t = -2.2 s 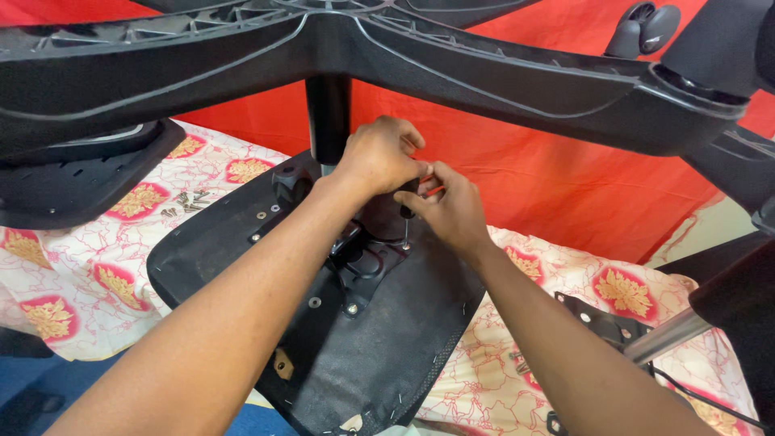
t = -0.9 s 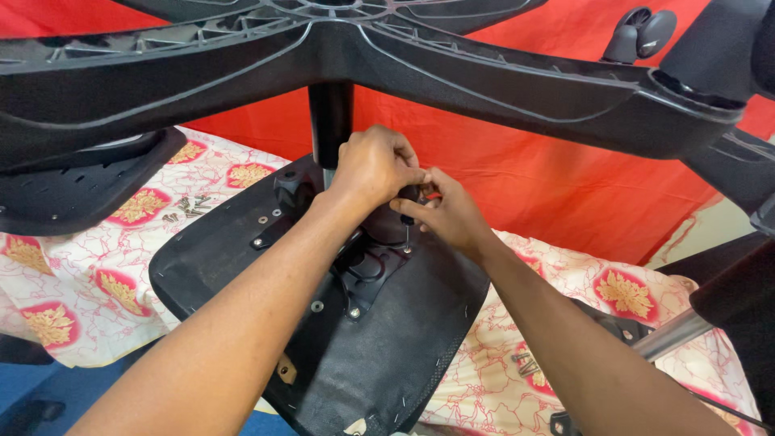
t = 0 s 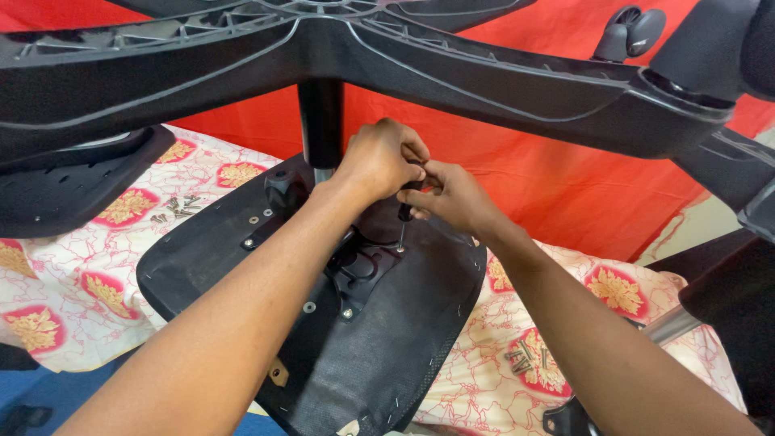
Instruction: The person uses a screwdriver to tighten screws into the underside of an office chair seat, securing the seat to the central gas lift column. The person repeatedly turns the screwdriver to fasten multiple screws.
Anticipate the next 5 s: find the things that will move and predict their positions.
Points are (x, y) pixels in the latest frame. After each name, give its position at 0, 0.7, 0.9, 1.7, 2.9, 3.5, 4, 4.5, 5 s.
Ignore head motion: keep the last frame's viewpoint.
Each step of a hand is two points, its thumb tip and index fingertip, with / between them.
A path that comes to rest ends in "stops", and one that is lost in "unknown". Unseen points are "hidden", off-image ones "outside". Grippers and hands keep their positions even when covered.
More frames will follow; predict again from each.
left hand: (420, 175)/(419, 158) (413, 171)/(417, 155) (413, 169)/(408, 159) (424, 176)/(407, 150) (413, 164)/(418, 156) (424, 164)/(394, 145) (413, 176)/(419, 170) (415, 171)/(407, 154) (424, 165)/(414, 158)

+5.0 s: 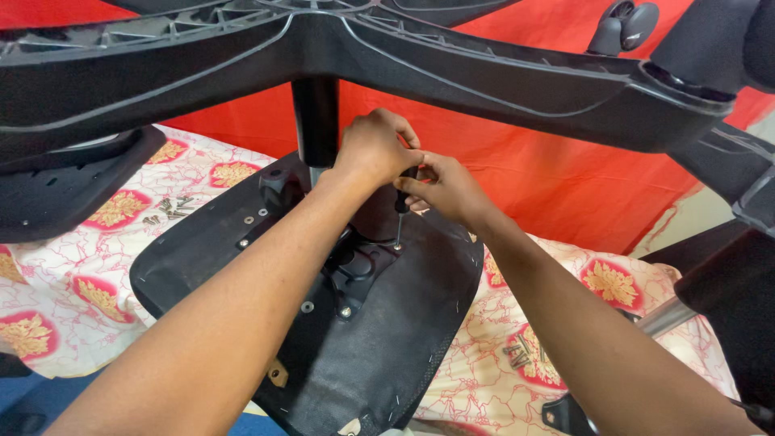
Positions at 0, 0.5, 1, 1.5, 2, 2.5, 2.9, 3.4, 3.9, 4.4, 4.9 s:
black-handled screwdriver: (402, 200) (404, 199) (402, 199) (403, 201) (406, 195) (403, 199) (409, 202) (407, 202) (412, 197) (412, 188) (411, 184)
left hand: (417, 159)/(407, 152) (412, 163)/(422, 154) (416, 161)/(411, 149) (415, 166)/(410, 154) (407, 159)/(426, 148) (414, 158)/(404, 146) (423, 169)/(428, 157) (423, 167)/(426, 149) (396, 174)/(404, 139) (420, 200)/(417, 186) (423, 200)/(410, 183)
right hand: (399, 184)/(399, 174) (390, 187)/(402, 176) (394, 185)/(401, 182) (399, 194)/(398, 184) (394, 189)/(413, 185) (396, 183)/(397, 174) (398, 191)/(410, 180) (392, 190)/(417, 183) (415, 175)/(418, 150) (396, 171)/(420, 149) (396, 162)/(422, 166)

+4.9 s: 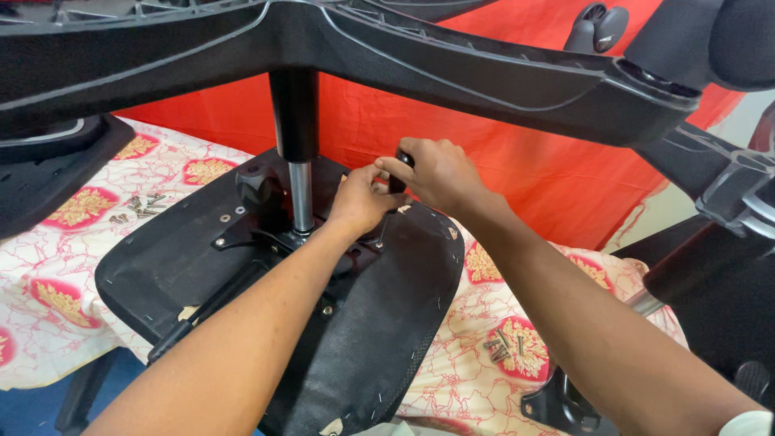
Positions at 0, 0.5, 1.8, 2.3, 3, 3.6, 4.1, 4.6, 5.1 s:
black-handled screwdriver: (396, 185) (391, 187) (386, 201) (402, 201) (393, 198) (350, 249) (355, 258) stops
left hand: (408, 202)/(395, 184) (406, 203)/(397, 197) (401, 202)/(387, 189) (413, 211)/(393, 198) (402, 212)/(389, 205) (364, 261)/(344, 250) (370, 268)/(351, 256) (368, 260)/(348, 246) (372, 263)/(358, 243)
right hand: (380, 164)/(406, 168) (378, 169)/(413, 168) (371, 186)/(413, 186) (395, 174)/(414, 186) (396, 171)/(420, 179) (351, 231)/(366, 223) (353, 233)/(395, 248) (348, 232)/(370, 246) (359, 231)/(391, 247)

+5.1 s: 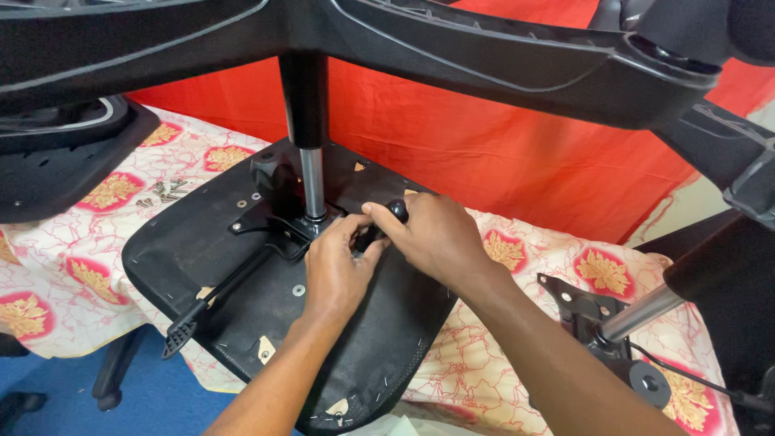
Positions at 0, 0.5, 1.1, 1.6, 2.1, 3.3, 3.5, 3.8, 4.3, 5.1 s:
black-handled screwdriver: (366, 239) (365, 234) (362, 234) (370, 217) (353, 220) (345, 222) (344, 223) (350, 220) (339, 216) (341, 216)
left hand: (383, 244)/(370, 225) (383, 238)/(359, 222) (374, 240)/(355, 217) (376, 237)/(357, 212) (339, 219)/(351, 189) (347, 204)/(334, 194) (351, 204)/(355, 183) (351, 203)/(341, 185) (344, 189)/(337, 169) (347, 191)/(346, 177)
right hand: (371, 211)/(402, 229) (366, 205)/(395, 209) (355, 207)/(395, 221) (366, 195)/(391, 191) (354, 208)/(362, 187) (322, 232)/(342, 217) (332, 236)/(330, 208) (327, 228)/(342, 224) (331, 230)/(339, 209) (341, 228)/(343, 197)

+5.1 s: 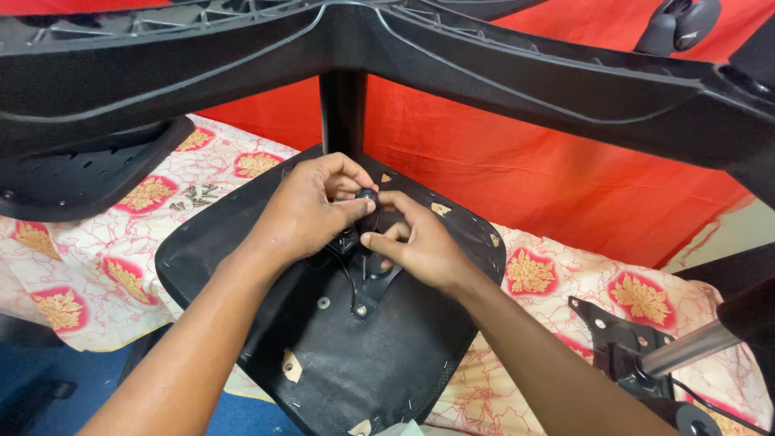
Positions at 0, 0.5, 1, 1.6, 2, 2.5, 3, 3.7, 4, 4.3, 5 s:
left hand: (374, 205)/(373, 191) (380, 209)/(381, 185) (372, 200)/(376, 176) (382, 207)/(375, 187) (368, 195)/(372, 168) (373, 195)/(371, 176) (388, 207)/(384, 180) (375, 196)/(362, 180) (392, 209)/(381, 177) (371, 201)/(370, 175) (372, 209)/(374, 182)
right hand: (366, 242)/(368, 209) (361, 241)/(357, 214) (364, 234)/(359, 215) (359, 221)/(367, 208) (364, 225)/(357, 205) (371, 229)/(367, 201) (362, 234)/(363, 220) (367, 236)/(358, 228) (367, 229)/(369, 225) (374, 229)/(367, 213) (369, 226)/(361, 217)

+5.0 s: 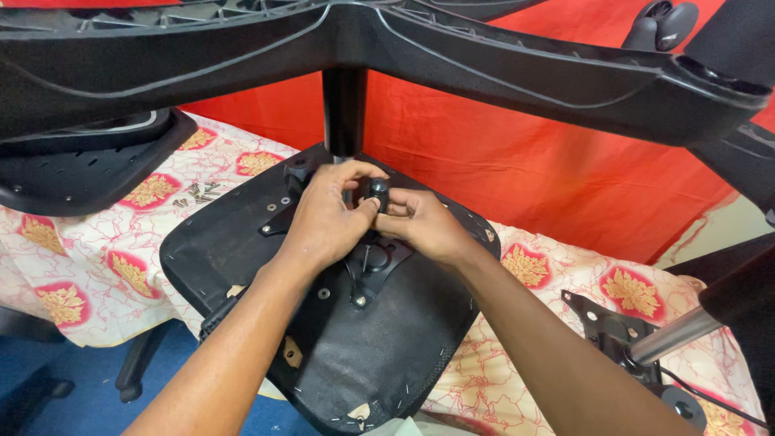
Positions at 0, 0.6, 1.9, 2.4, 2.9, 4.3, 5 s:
black-handled screwdriver: (373, 226) (377, 232) (375, 234) (371, 230) (369, 226) (396, 225) (386, 223)
left hand: (376, 202)/(378, 176) (379, 200)/(382, 179) (387, 204)/(386, 174) (392, 207)/(387, 186) (390, 201)/(383, 179) (418, 216)/(411, 192) (405, 208)/(395, 192)
right hand: (372, 219)/(365, 210) (382, 225)/(379, 217) (366, 238)/(370, 219) (366, 232)/(366, 222) (373, 229)/(371, 218) (386, 229)/(385, 210) (378, 229)/(378, 206)

